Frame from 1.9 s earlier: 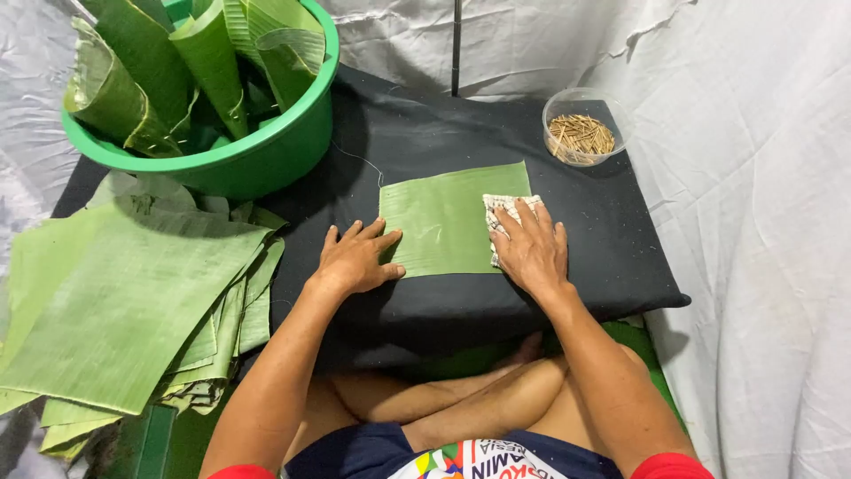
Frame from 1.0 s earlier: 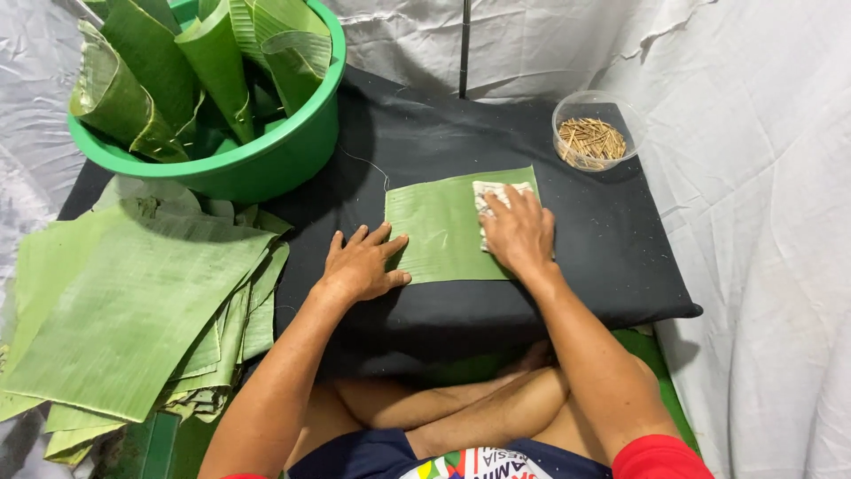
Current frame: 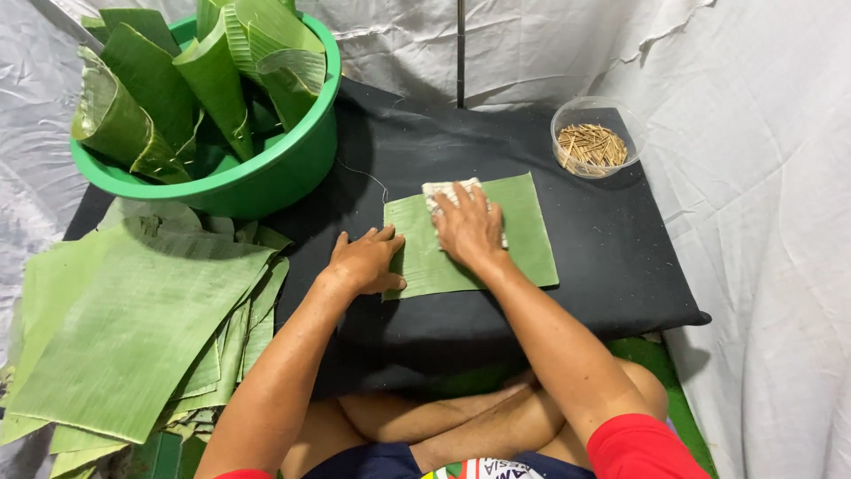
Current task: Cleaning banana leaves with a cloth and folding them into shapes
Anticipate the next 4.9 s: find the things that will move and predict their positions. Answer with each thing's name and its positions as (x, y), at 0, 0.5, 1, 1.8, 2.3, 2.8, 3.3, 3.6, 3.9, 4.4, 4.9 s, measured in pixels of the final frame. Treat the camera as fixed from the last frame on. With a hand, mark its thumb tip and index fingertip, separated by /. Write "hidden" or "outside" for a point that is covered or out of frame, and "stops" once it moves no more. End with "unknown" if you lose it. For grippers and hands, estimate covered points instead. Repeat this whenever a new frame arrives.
rectangular banana leaf piece: (468, 237) (468, 239) (468, 238) (466, 241) (465, 240) (465, 167) (460, 228) stops
white checkered cloth: (461, 213) (496, 209) (477, 195) (589, 224) (589, 224) (589, 224) (574, 230) (576, 226) (558, 228) (428, 250) (515, 241)
left hand: (402, 285)/(402, 240) (402, 286)/(403, 240) (404, 284)/(404, 238) (409, 256)/(412, 191) (392, 216)/(393, 203) (376, 204)/(381, 202) (397, 272)/(391, 268) (394, 273)/(390, 246) (398, 276)/(391, 243) stops
right hand: (441, 217)/(439, 198) (473, 206)/(477, 188) (464, 200)/(462, 181) (521, 202)/(513, 173) (518, 188)/(513, 178) (557, 185)/(552, 195) (574, 224)/(572, 206) (568, 221)/(571, 204) (563, 219)/(562, 208) (423, 258)/(423, 233) (509, 245)/(516, 227)

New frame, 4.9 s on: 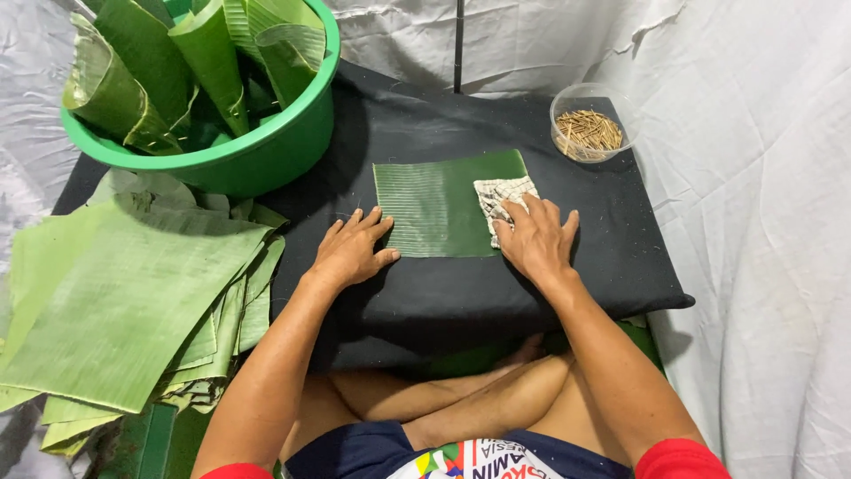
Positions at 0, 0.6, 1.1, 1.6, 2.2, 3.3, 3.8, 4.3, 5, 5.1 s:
white checkered cloth: (508, 210) (456, 218) (507, 220) (450, 202) (458, 198) (435, 186) (489, 167) (445, 193) (435, 225) (453, 226)
right hand: (501, 224)/(508, 207) (443, 231)/(448, 206) (482, 224)/(493, 199) (431, 214)/(429, 194) (436, 211)/(437, 187) (417, 198)/(418, 177) (468, 172)/(474, 152) (426, 204)/(427, 180) (415, 238)/(417, 212) (433, 239)/(433, 212)

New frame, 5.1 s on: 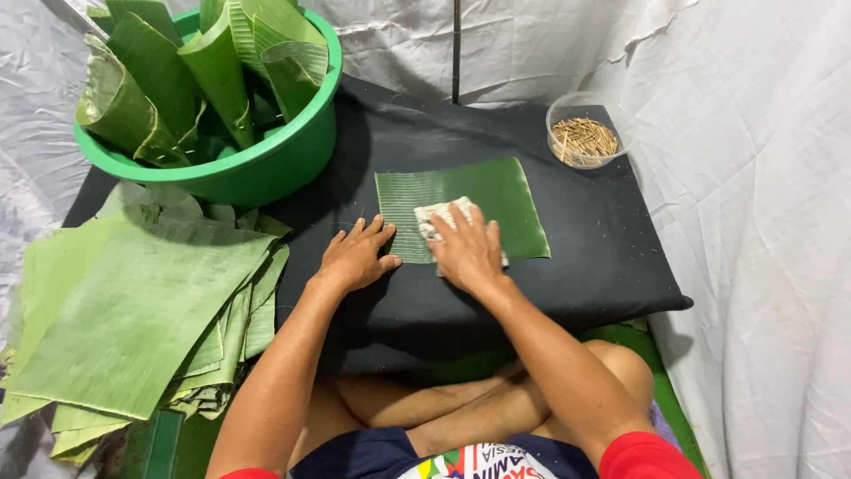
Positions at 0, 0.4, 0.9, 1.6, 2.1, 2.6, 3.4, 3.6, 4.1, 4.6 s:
rectangular banana leaf piece: (460, 213) (455, 212) (457, 217) (455, 179) (456, 219) (451, 225) (456, 244) (459, 248) (450, 254) (450, 254)
white checkered cloth: (455, 233) (559, 225) (583, 233) stops
left hand: (396, 260)/(391, 227) (395, 258)/(390, 225) (379, 194)/(369, 171) (376, 148)/(380, 135) (373, 261)/(380, 259) (438, 264)/(454, 244) (447, 247)/(449, 229) (441, 232)/(446, 222) (435, 206)/(433, 184) (445, 221)/(455, 213)
right hand: (436, 245)/(435, 219) (538, 230)/(541, 206) (516, 185)/(523, 169) (521, 146)/(528, 134) (546, 234)/(533, 227) (532, 243)/(529, 227) (514, 236)/(520, 200) (517, 243)/(508, 210) (503, 245)/(486, 241) (511, 252)/(499, 237)

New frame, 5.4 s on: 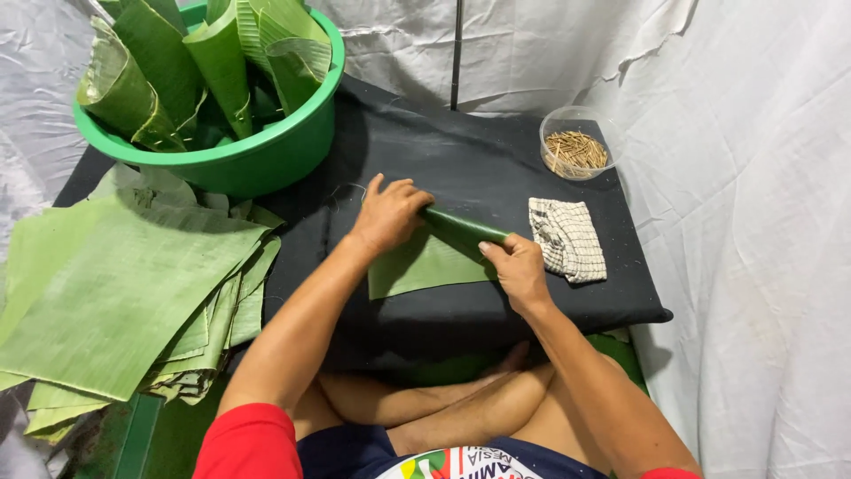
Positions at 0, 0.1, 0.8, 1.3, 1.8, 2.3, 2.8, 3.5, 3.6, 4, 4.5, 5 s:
rectangular banana leaf piece: (437, 250) (436, 254) (440, 264) (433, 249) (441, 263) (448, 271) (476, 249) (486, 259) (483, 256) (473, 268) (472, 209) (452, 237)
left hand: (419, 224)/(425, 203) (405, 219)/(410, 204) (396, 210)/(403, 211) (388, 215)/(389, 202) (388, 227)/(391, 213) (398, 242)/(402, 223) (382, 273)/(406, 218) (412, 267)/(411, 265) (415, 265)/(418, 249) (410, 294)/(429, 292) (436, 261)/(443, 265) (422, 229)/(415, 196)
right hand: (486, 249)/(487, 247) (492, 254)/(493, 249) (498, 264)/(496, 280) (525, 246)/(522, 228) (496, 256)/(490, 242) (486, 255)/(486, 242) (495, 259)/(493, 245) (520, 269)/(512, 256) (513, 272)/(505, 258) (512, 265)/(500, 257) (454, 241)/(466, 218) (438, 288)/(441, 265)

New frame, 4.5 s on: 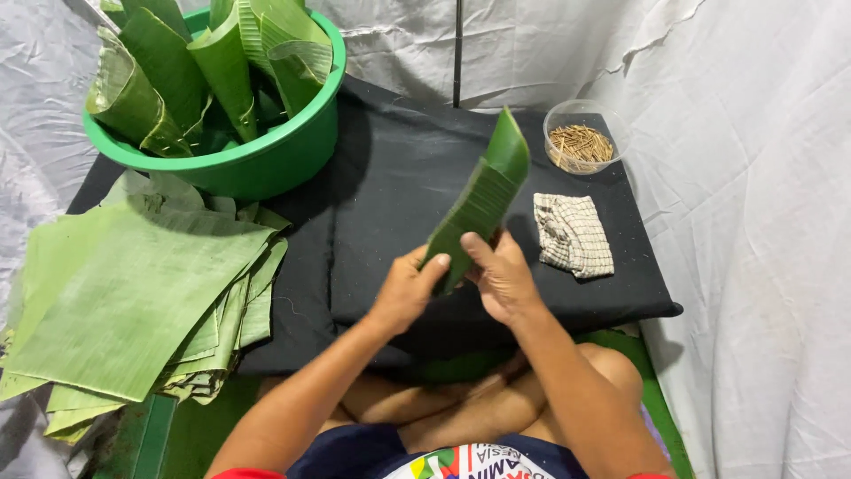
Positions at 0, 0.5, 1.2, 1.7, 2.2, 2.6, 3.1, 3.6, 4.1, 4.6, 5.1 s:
rectangular banana leaf piece: (479, 206) (459, 234) (435, 244) (438, 246) (437, 246) (426, 243) (425, 245) (428, 256) (427, 258) (431, 260) (426, 246)
left hand: (444, 259)/(451, 262) (430, 227)/(422, 195) (439, 223)/(423, 217) (433, 227)/(420, 181) (463, 251)/(440, 190) (441, 226)/(416, 190) (436, 240)/(420, 230) (433, 235)/(418, 231) (434, 240)/(418, 235) (440, 250)/(422, 240) (434, 235)/(416, 228)
right hand: (461, 238)/(474, 216) (446, 284)/(448, 262) (451, 284)/(453, 241) (447, 282)/(461, 228) (430, 294)/(459, 223) (446, 290)/(449, 233) (460, 283)/(446, 235) (452, 265)/(431, 230) (437, 269)/(416, 251) (436, 279)/(424, 268) (456, 279)/(458, 257)

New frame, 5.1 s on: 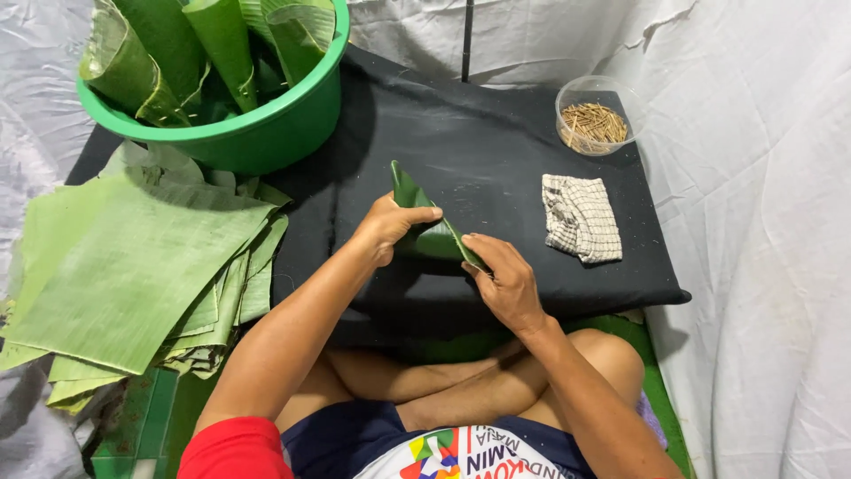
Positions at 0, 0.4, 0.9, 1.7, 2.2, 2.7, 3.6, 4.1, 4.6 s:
rectangular banana leaf piece: (431, 226) (431, 218) (435, 217) (439, 213) (447, 206) (461, 178) (482, 155) (492, 151) (491, 154)
left hand: (439, 215)/(421, 207) (440, 233)/(431, 215) (439, 219)/(431, 212) (442, 210)/(430, 199) (452, 201)/(441, 181) (474, 218)/(435, 196) (493, 190)/(457, 174) (500, 185)/(468, 173) (499, 186)/(468, 175)
right hand: (461, 261)/(464, 239) (473, 252)/(473, 227) (479, 243)/(473, 220) (484, 243)/(476, 230) (470, 250)/(484, 225) (470, 232)/(489, 211) (612, 134)/(611, 122) (588, 126)/(582, 124) (589, 120)/(592, 121)

